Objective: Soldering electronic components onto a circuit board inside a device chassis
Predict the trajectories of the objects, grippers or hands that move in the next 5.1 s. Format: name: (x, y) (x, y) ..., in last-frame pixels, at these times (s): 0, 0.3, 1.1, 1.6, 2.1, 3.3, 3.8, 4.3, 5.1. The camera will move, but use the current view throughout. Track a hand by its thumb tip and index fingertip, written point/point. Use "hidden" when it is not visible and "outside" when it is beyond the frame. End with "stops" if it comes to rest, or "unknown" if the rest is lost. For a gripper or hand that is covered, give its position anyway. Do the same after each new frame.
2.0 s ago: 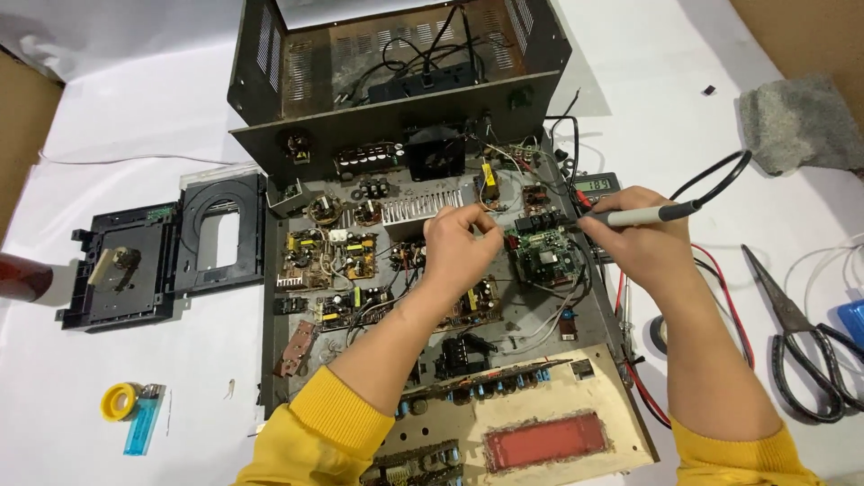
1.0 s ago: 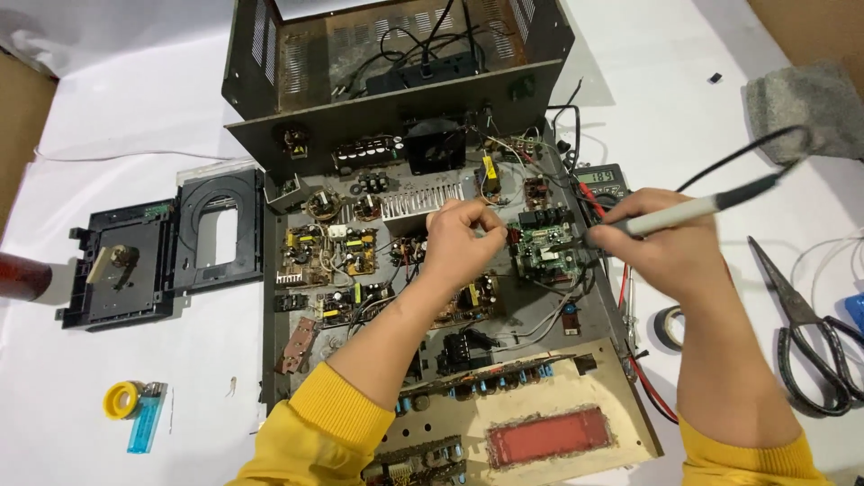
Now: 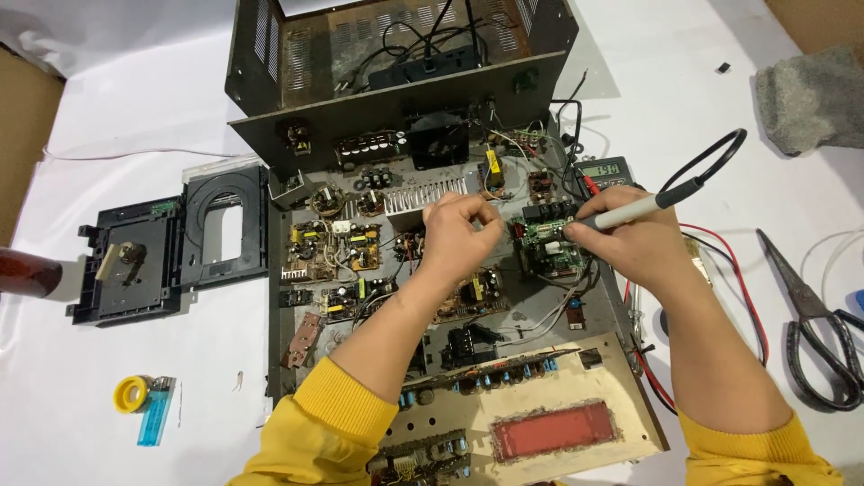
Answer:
right hand: (573, 223)/(579, 217) (572, 225)/(579, 218) (571, 226)/(581, 217) (570, 224)/(580, 217) (564, 242)/(574, 235) (568, 226)/(578, 219) stops

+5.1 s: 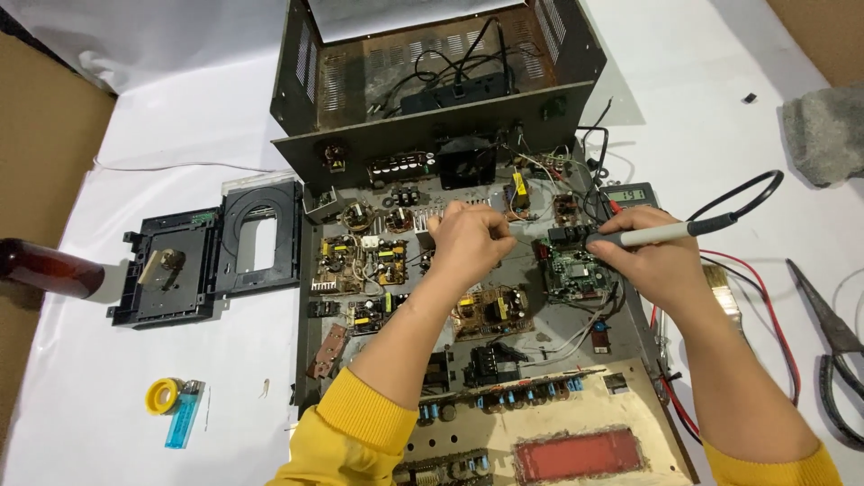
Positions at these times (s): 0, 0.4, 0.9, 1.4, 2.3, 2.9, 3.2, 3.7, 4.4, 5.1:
white and grey soldering iron: (652, 235) (653, 237) (679, 238) (654, 243) (674, 241) (658, 241) (659, 242) (657, 244) (674, 240) (641, 251)
left hand: (517, 242)/(505, 251) (518, 241)/(508, 250) (532, 268)/(519, 270) (534, 270)/(519, 272) (529, 260)/(515, 265) (537, 272)/(524, 275) (538, 275)/(524, 278) (541, 275)/(526, 281) (527, 272)/(514, 272) (518, 274)/(509, 273)
right hand: (591, 245)/(601, 238) (593, 247)/(601, 239) (615, 262)/(621, 259) (598, 267)/(604, 261) (610, 262)/(617, 258) (603, 264)/(610, 261) (604, 265)/(610, 261) (600, 268)/(609, 264) (609, 266)/(617, 260) (585, 274)/(595, 270)

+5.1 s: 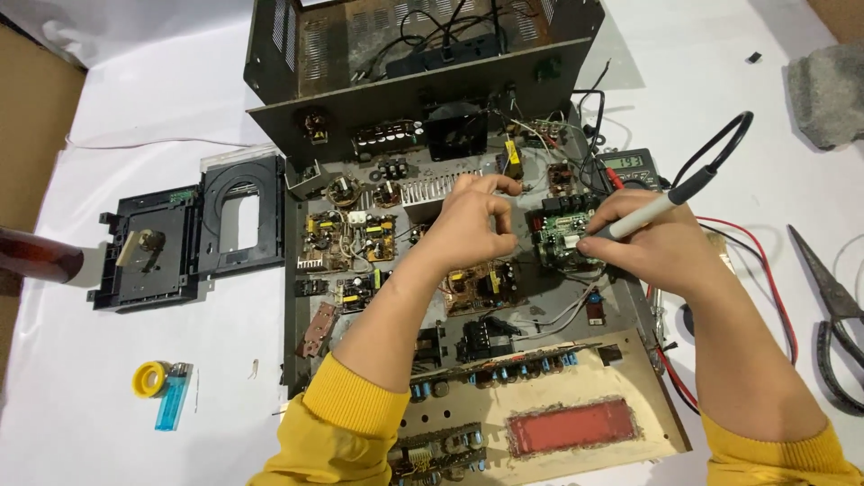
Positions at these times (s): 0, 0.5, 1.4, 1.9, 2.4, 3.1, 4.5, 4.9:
white and grey soldering iron: (639, 217) (644, 224) (640, 220) (640, 222) (666, 215) (652, 222) (710, 193) (629, 235)
left hand: (511, 244)/(502, 244) (521, 251)/(510, 253) (525, 254)/(513, 258) (527, 255)/(512, 259) (523, 249)/(511, 254) (529, 253)/(515, 258) (490, 218)/(476, 225) (475, 252)/(460, 257)
right hand: (581, 243)/(590, 239) (592, 250)/(594, 243) (587, 248)/(591, 240) (588, 249)/(590, 241) (603, 242)/(607, 235) (597, 248)/(602, 242) (636, 214)/(635, 202) (572, 259)/(574, 247)

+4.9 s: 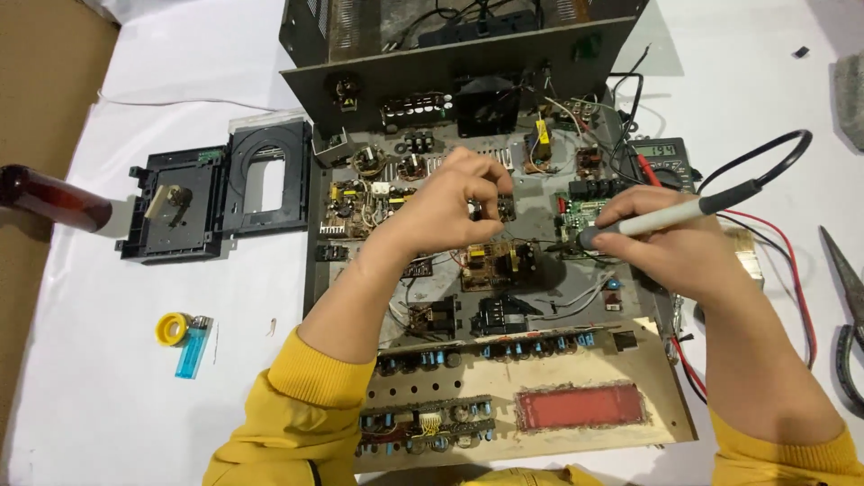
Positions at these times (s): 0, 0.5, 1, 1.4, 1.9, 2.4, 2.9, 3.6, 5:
white and grey soldering iron: (657, 219) (644, 223) (636, 225) (634, 229) (619, 241) (627, 252) (627, 241) (638, 241) (634, 248)
thin solder wire: (513, 232) (509, 236) (510, 235) (508, 233) (509, 240) (510, 243) (510, 243) (508, 246) (512, 255)
left hand: (498, 226)/(484, 230) (495, 229)/(481, 231) (499, 230)/(484, 234) (496, 227)/(483, 232) (498, 236)/(483, 238) (498, 236)/(484, 237) (499, 237)/(483, 239) (496, 241)/(483, 239) (502, 252)/(493, 248)
right hand: (596, 240)/(599, 228) (584, 243)/(586, 231) (577, 246)/(580, 235) (577, 248)/(579, 236) (567, 254)/(572, 245) (571, 263)/(578, 256) (572, 252)/(580, 247) (580, 251)/(590, 247) (576, 264)/(586, 262)

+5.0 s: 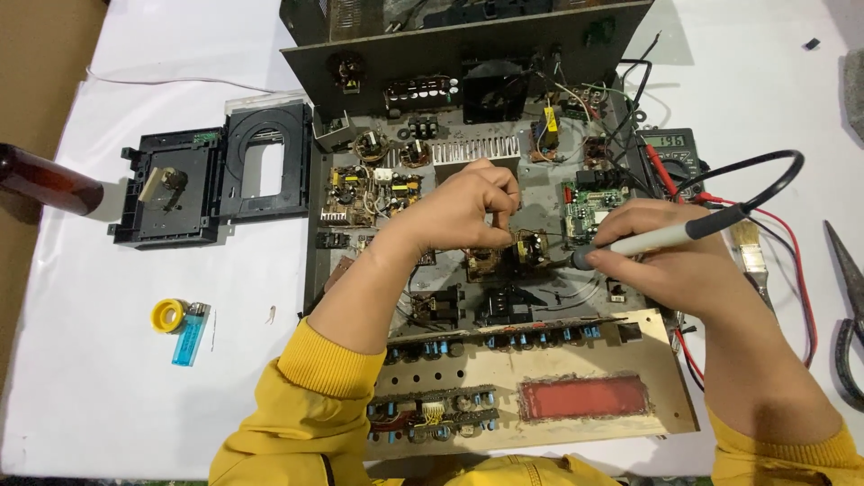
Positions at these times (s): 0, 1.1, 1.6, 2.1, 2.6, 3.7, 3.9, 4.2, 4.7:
white and grey soldering iron: (647, 240) (627, 245) (632, 251) (689, 175) (638, 177) (620, 181) (620, 183) (636, 181) (607, 198)
thin solder wire: (520, 246) (524, 249) (523, 241) (497, 184) (506, 191) (503, 197) (502, 197) (496, 192) (495, 192)
left hand: (510, 242)/(501, 238) (511, 243)/(503, 241) (514, 232)/(499, 231) (484, 179)/(476, 186) (497, 184)/(485, 187) (483, 190)/(482, 190) (480, 190)/(479, 190) (473, 186)/(473, 188) (471, 185)/(474, 191)
right hand: (587, 256)/(596, 254) (575, 262)/(582, 256) (581, 270)/(584, 262) (618, 195)/(622, 174) (581, 194)/(590, 179) (574, 197)/(577, 183) (575, 196)/(575, 183) (579, 195)/(582, 180) (559, 207)/(558, 190)

